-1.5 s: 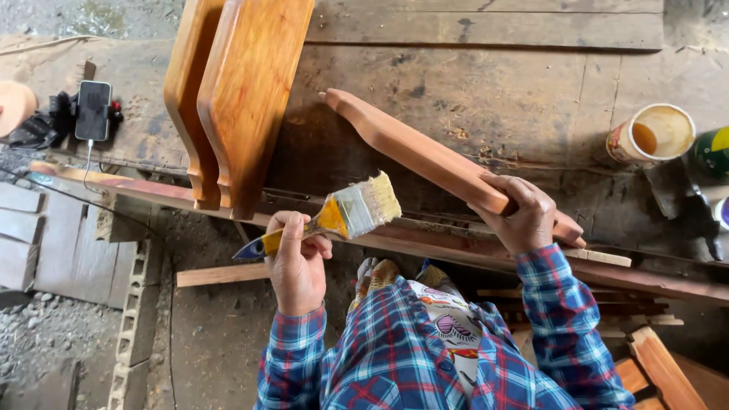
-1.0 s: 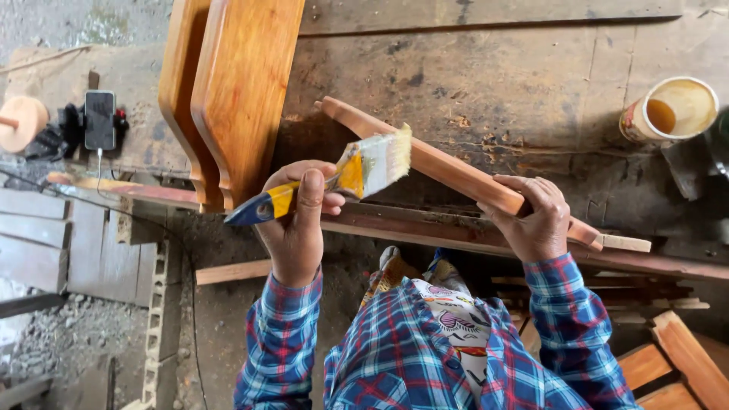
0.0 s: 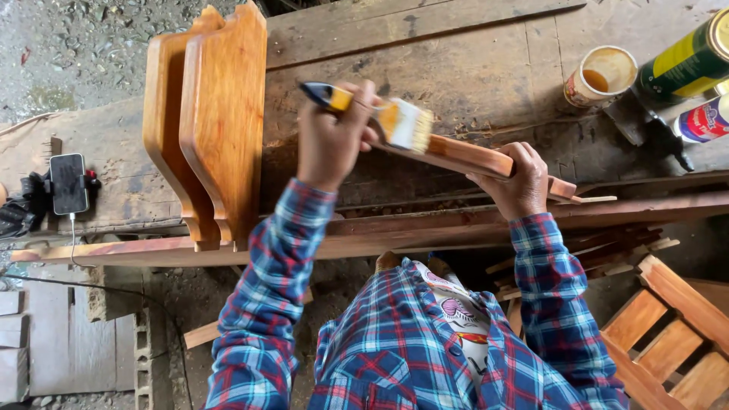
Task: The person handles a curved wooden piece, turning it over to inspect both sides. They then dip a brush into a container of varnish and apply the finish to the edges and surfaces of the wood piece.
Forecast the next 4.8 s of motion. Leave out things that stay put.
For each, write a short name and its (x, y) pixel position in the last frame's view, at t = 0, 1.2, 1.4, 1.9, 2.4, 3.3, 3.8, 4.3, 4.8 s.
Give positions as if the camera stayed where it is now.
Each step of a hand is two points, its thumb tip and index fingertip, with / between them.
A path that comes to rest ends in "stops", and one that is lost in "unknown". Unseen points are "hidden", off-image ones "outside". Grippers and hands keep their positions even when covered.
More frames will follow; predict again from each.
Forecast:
paintbrush with yellow and blue handle: (379, 115) (348, 99) (331, 89) (295, 89) (297, 111) (357, 115) (475, 131) (485, 131) (406, 116)
curved wooden piece: (447, 154) (438, 146) (437, 148) (430, 146) (440, 147) (451, 152) (406, 138) (403, 135) (441, 155)
left hand: (369, 90)/(374, 104) (338, 78)/(343, 90) (315, 69)/(325, 78) (281, 72)/(292, 86) (280, 93)/(293, 102) (351, 97)/(359, 116) (482, 113)/(478, 120) (491, 118)/(485, 121) (409, 97)/(408, 113)
right hand: (469, 174)/(498, 159) (472, 169)/(500, 159) (474, 169)/(502, 161) (479, 170)/(503, 161) (478, 172)/(509, 163) (474, 175)/(505, 155) (480, 167)/(503, 143) (477, 162)/(499, 142) (476, 176)/(499, 160)

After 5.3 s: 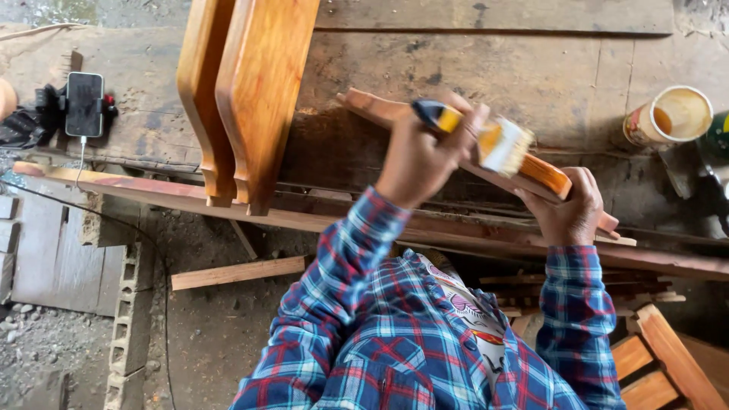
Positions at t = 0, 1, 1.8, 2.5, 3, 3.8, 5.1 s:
paintbrush with yellow and blue handle: (478, 137) (308, 105) (330, 98) (301, 104) (348, 109) (326, 121) (283, 104)
curved wooden piece: (481, 166) (477, 158) (483, 155) (474, 151) (481, 163) (486, 158) (473, 143)
left hand: (477, 117)/(474, 131) (293, 84)/(298, 98) (308, 83)/(321, 91) (298, 92)/(302, 107) (337, 99)/(346, 110) (302, 110)/(314, 114) (270, 92)/(278, 97)

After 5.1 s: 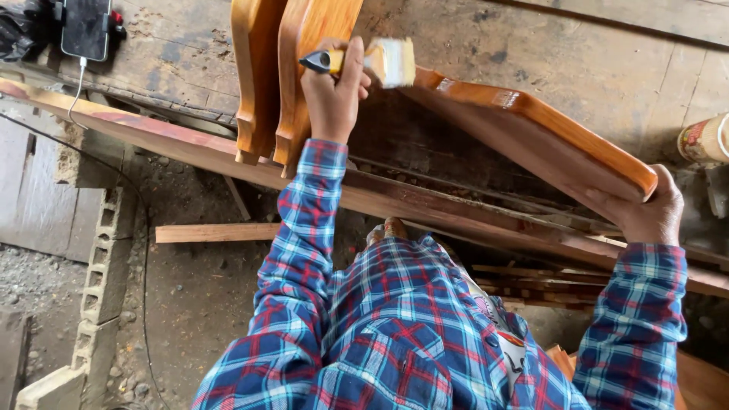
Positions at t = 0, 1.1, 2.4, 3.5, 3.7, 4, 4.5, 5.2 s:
paintbrush with yellow and blue handle: (367, 63) (417, 59) (583, 102) outside outside outside outside outside
curved wooden piece: (538, 137) (537, 144) (546, 150) (523, 116) (532, 116) (533, 115) (552, 142) (573, 170)
left hand: (359, 46)/(360, 54) (426, 40)/(411, 56) (609, 83)/(570, 104) outside outside outside outside outside
right hand: (589, 194)/(623, 181) (587, 196)/(625, 191) (580, 192)/(620, 192) (587, 212)/(613, 199) (591, 209)/(617, 200) (605, 229)/(640, 209) (602, 224)/(635, 213) (603, 225)/(633, 219)

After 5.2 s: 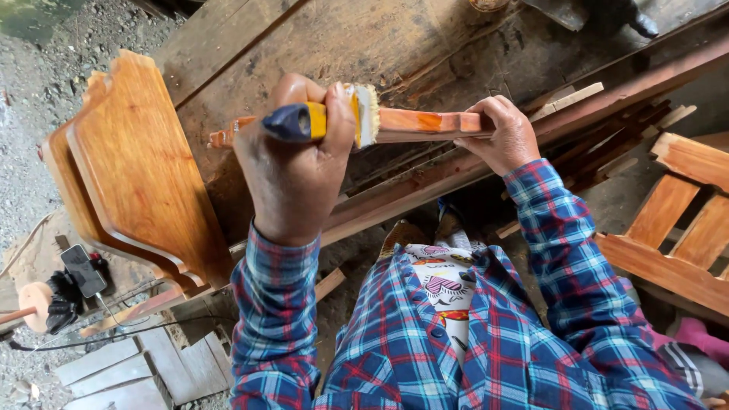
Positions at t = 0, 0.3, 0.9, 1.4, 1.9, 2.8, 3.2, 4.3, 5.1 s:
paintbrush with yellow and blue handle: (328, 118) (358, 107) (372, 104) (425, 127) (196, 128) (469, 143) (427, 113) (467, 108) (494, 125)
curved wooden piece: (385, 125) (408, 122) (411, 119) (347, 120) (325, 126) (331, 126) (322, 120) (383, 95) (360, 104)
left hand: (331, 88)/(325, 124) (362, 76)/(362, 104) (376, 76)/(364, 106) (442, 115)/(435, 123) (185, 93)/(194, 123) (480, 153)/(493, 128) (439, 98)/(416, 106) (481, 88)/(461, 108) (515, 124)/(505, 102)
right hand: (458, 142)/(471, 120) (458, 142)/(472, 119) (459, 142)/(473, 119) (459, 136)/(474, 119) (460, 139)/(473, 120) (481, 131)/(478, 118) (456, 134)/(474, 120) (463, 134)/(475, 113) (481, 131)/(479, 112)

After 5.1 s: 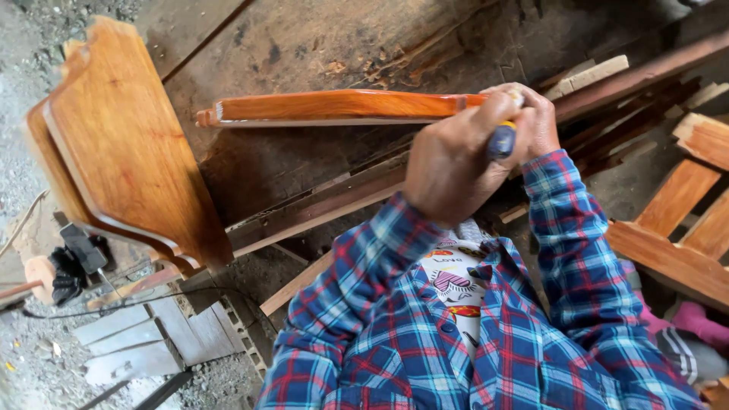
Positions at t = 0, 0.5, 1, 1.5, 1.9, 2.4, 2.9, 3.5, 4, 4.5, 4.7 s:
paintbrush with yellow and blue handle: (505, 125) (403, 131) (427, 128) (432, 132) (493, 83) (579, 44) (594, 39) (144, 246) (169, 209) (308, 127) (190, 141)
curved wooden piece: (353, 107) (350, 102) (405, 91) (372, 104) (391, 99) (391, 99) (391, 99) (290, 139) (275, 139) (268, 123) (281, 123)
left hand: (528, 127)/(519, 100) (416, 106)/(414, 126) (442, 112)/(435, 116) (453, 125)/(443, 123) (515, 73)/(502, 70) (613, 46)/(575, 53) (634, 31)/(607, 46) (103, 272)/(126, 255) (139, 216)/(166, 200) (326, 121)/(326, 119) (200, 112)/(202, 125)
right hand: (490, 119)/(489, 98) (463, 123)/(479, 94) (485, 133)/(511, 95) (483, 132)/(508, 96) (505, 140)/(533, 114) (496, 150)/(515, 131) (511, 142)/(532, 122) (535, 115)/(542, 88) (544, 88)/(508, 94) (542, 86)/(502, 102) (540, 86)/(500, 100)

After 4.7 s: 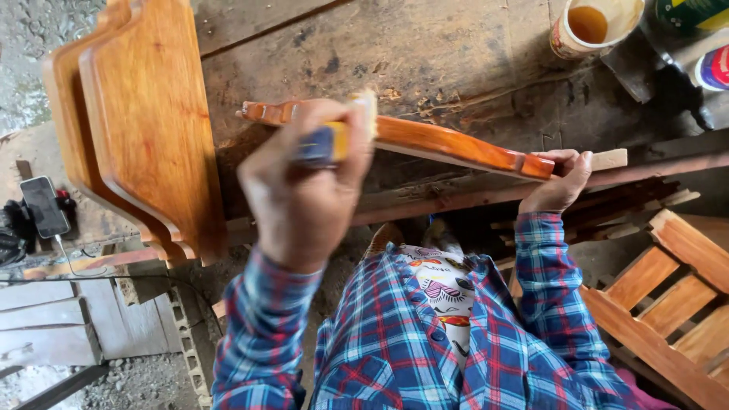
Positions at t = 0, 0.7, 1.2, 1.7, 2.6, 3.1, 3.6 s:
paintbrush with yellow and blue handle: (342, 137) (537, 163) (517, 192) (413, 143) (211, 124) (183, 133) (179, 127)
curved wooden piece: (401, 137) (423, 129) (435, 130) (406, 139) (358, 146) (328, 148) (332, 146)
left hand: (367, 112)/(358, 124) (563, 173)/(539, 166) (546, 188)/(534, 179) (412, 124)/(405, 134) (173, 104)/(188, 116) (155, 118)/(168, 124) (177, 112)/(179, 126)
right hand: (590, 157)/(547, 159) (589, 152)/(546, 161) (587, 150)/(542, 155) (593, 145)/(548, 153) (599, 137)/(561, 151) (571, 136)/(554, 156) (568, 147)/(552, 151)

